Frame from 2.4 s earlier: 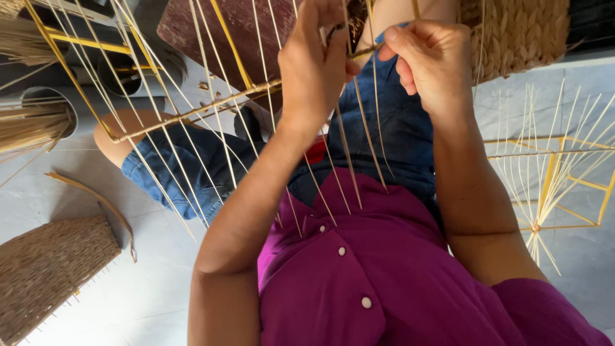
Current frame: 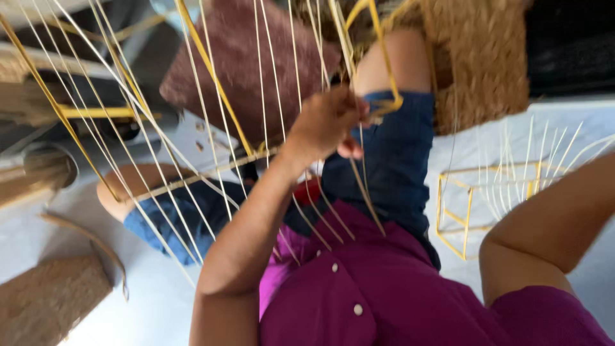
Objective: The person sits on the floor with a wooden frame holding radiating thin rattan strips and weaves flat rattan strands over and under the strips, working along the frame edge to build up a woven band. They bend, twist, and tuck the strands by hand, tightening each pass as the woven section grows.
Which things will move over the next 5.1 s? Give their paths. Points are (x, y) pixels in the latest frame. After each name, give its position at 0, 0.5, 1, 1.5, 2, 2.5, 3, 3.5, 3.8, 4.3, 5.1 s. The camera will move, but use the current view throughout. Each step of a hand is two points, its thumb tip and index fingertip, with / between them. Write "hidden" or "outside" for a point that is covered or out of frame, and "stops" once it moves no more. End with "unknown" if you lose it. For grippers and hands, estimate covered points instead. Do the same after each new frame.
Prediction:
yellow wire basket frame with rattan spokes: (221, 86) (228, 105) (230, 114) (230, 117) (230, 115) (230, 112) (228, 111) stops
flat tan weaving strand: hidden (428, 102) (415, 112) (413, 114) (444, 117) (457, 90) (385, 108) (358, 80) (355, 85) (368, 116) (424, 120)
right hand: (594, 20)/(605, 10) (437, 110)/(447, 101) (397, 114)/(403, 106) (393, 116)/(399, 106) (394, 126)/(389, 128) (368, 98)/(366, 94) (397, 100)/(403, 99) (424, 88)/(417, 91) (377, 131)/(371, 107) (358, 126)/(349, 122) (401, 78)/(388, 96)

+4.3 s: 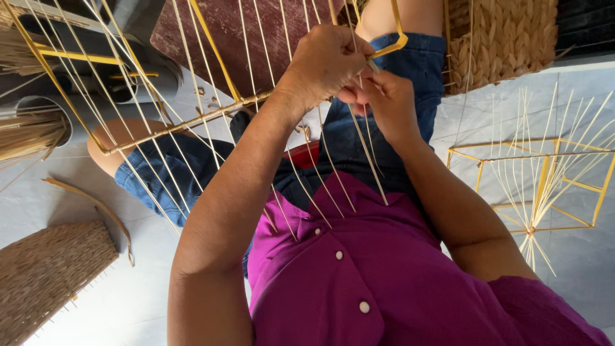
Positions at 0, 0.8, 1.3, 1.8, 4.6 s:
yellow wire basket frame with rattan spokes: (215, 52) (215, 51) (217, 51) (218, 51) outside
flat tan weaving strand: (373, 65) (435, 59) (384, 59) (408, 111) outside
left hand: (364, 59)/(369, 52) (367, 54)/(366, 41) (375, 55)/(375, 51) (367, 40)/(372, 36) unknown
right hand: (363, 79)/(353, 75) (409, 7)/(394, 33) (404, 64)/(393, 61) (401, 66)/(394, 81) outside/(424, 1)

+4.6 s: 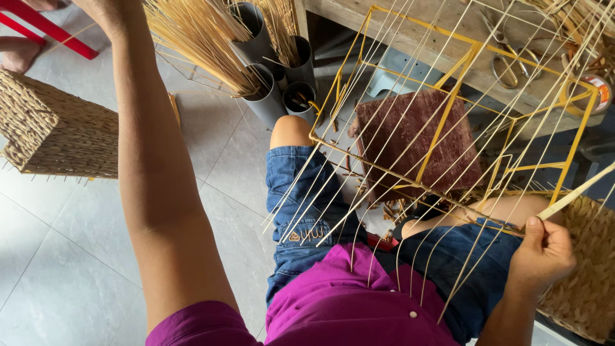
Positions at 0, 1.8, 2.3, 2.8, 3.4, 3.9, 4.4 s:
yellow wire basket frame with rattan spokes: (447, 111) (449, 105) (450, 104) (449, 110) (438, 114) (439, 130) (431, 134)
flat tan weaving strand: (577, 192) (585, 188) (590, 182) (592, 177) (598, 178) (564, 204) (547, 205)
long thin rattan stick: hidden hidden hidden hidden outside (488, 263) (501, 215)
right hand: (533, 225)/(531, 227) (534, 223)/(532, 229) (534, 222)/(531, 225) (533, 223)/(531, 225) (526, 223)/(536, 215) (538, 247)/(515, 226) (503, 230)/(506, 219)

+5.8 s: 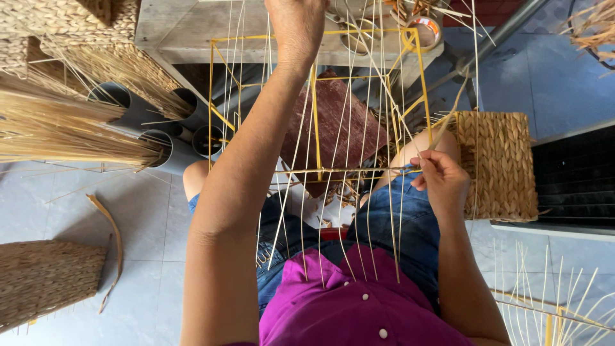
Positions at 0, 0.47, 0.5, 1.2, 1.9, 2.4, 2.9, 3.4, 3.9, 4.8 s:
yellow wire basket frame with rattan spokes: (315, 101) (318, 109) (319, 109) (323, 118) (319, 130) (319, 130) (319, 130) (319, 130) (315, 143) (317, 141)
flat tan weaving strand: (450, 113) (452, 117) (452, 116) (473, 125) (505, 185) (469, 201) (469, 201) (469, 201) (442, 226) (418, 154)
long thin rattan stick: (380, 77) (412, 99) (417, 102) (430, 116) (501, 148) (414, 148) (367, 112) (533, 150) (448, 174) hidden
right hand: (424, 159)/(421, 154) (430, 157)/(428, 156) (430, 157)/(428, 157) (450, 149)/(450, 144) (518, 208)/(519, 207) (556, 236)/(557, 239) (547, 201)/(546, 203) (534, 201)/(530, 201) (435, 210)/(435, 214) unknown

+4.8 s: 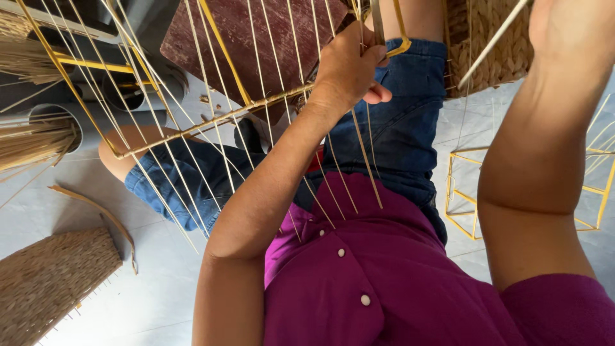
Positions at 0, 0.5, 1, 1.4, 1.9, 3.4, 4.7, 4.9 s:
yellow wire basket frame with rattan spokes: (227, 53) (226, 54) (229, 59) (233, 69) (232, 77) (227, 63) (219, 46) (215, 39)
flat tan weaving strand: (377, 19) (367, 23) (366, 28) (371, 42) hidden (384, 33) (422, 121) (422, 121)
long thin rattan stick: hidden hidden (385, 83) (389, 97) (390, 125) (399, 115) (383, 97) (381, 92)
left hand: (382, 47)/(378, 47) (374, 46)/(372, 45) (374, 48)/(370, 39) (376, 49)/(371, 46) (374, 49)/(379, 58) (385, 46)/(373, 45) outside outside

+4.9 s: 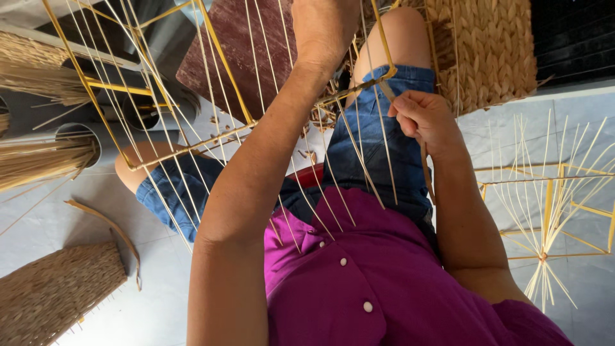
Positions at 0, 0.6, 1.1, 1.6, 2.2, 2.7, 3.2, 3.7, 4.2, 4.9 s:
yellow wire basket frame with rattan spokes: (225, 62) (227, 66) (228, 72) (229, 75) (233, 76) (231, 73) (230, 74) (230, 77) (226, 78) (224, 71)
flat tan weaving strand: (421, 139) (426, 142) (455, 88) (379, 47) (415, 119) (385, 49) (389, 56) (458, 74) (407, 81) hidden
long thin rattan stick: (380, 111) (389, 133) (383, 131) (385, 129) (389, 135) (387, 131) (383, 132) (387, 134) (379, 138) (383, 147)
left hand: outside/(344, 1) (373, 57)/(367, 34) (380, 68)/(369, 57) (386, 69)/(380, 71) (384, 67)/(383, 71) (388, 63)/(386, 70) (385, 60)/(374, 71) (404, 69)/(398, 63) (398, 63)/(395, 57) (389, 84)/(385, 65)
right hand: (398, 99)/(395, 114) (405, 99)/(402, 114) (449, 68)/(429, 77) (439, 23)/(421, 42) (411, 84)/(406, 92) (415, 23)/(403, 37) (397, 49)/(394, 53) (483, 74)/(484, 66) (387, 107)/(397, 110) (394, 73)/(391, 72)

